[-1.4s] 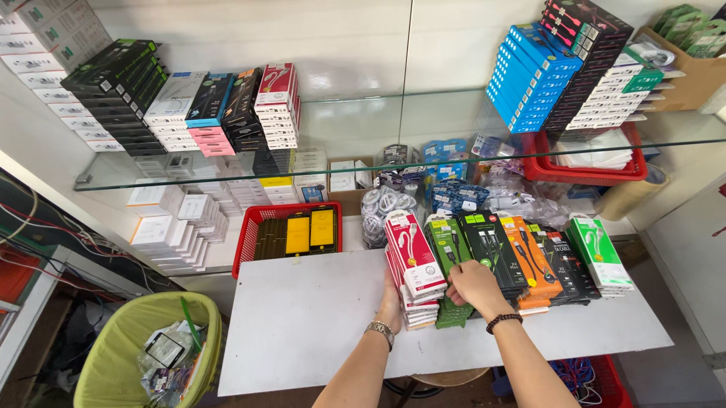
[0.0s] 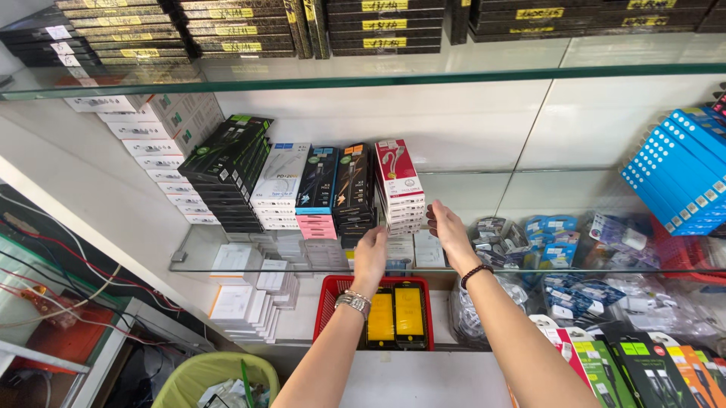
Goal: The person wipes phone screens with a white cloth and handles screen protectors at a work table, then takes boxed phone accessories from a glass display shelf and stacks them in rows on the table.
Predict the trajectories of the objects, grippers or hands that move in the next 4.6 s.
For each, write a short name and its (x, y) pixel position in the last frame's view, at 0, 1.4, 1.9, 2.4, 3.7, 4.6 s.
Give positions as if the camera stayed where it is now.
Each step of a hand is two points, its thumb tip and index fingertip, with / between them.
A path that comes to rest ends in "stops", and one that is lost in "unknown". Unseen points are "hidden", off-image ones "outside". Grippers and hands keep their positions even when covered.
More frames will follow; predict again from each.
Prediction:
stack of red and white cable boxes: (399, 185) (497, 388) (515, 402) stops
stack of black and orange cable boxes: (355, 190) (355, 190) (355, 190) (355, 190) (371, 189) (463, 360)
left hand: (383, 229)/(381, 225) (481, 381)/(488, 387) (505, 397)/(515, 405) (359, 256)/(351, 243) (361, 196)/(372, 204) (472, 379)/(461, 360)
right hand: (436, 201)/(425, 210) (515, 406)/(494, 405) (508, 393)/(526, 401) (468, 288)/(465, 311) (390, 198)/(386, 205) outside/(495, 383)

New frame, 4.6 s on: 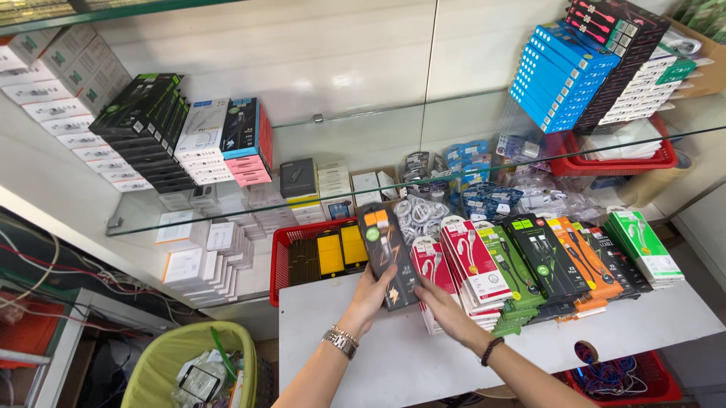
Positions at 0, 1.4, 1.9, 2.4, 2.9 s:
stack of black and orange cable boxes: (387, 255) (396, 287) stops
stack of black, blue and pink cable boxes: (246, 139) (246, 139) (256, 134) (298, 170) (355, 275)
left hand: (394, 266)/(389, 259) (253, 177)/(244, 175) (252, 146)/(264, 157) (293, 180)/(307, 190) (354, 295)/(346, 287)
right hand: (419, 290)/(421, 275) (335, 171)/(332, 181) (278, 140)/(279, 156) (318, 175)/(319, 198) (371, 297)/(374, 311)

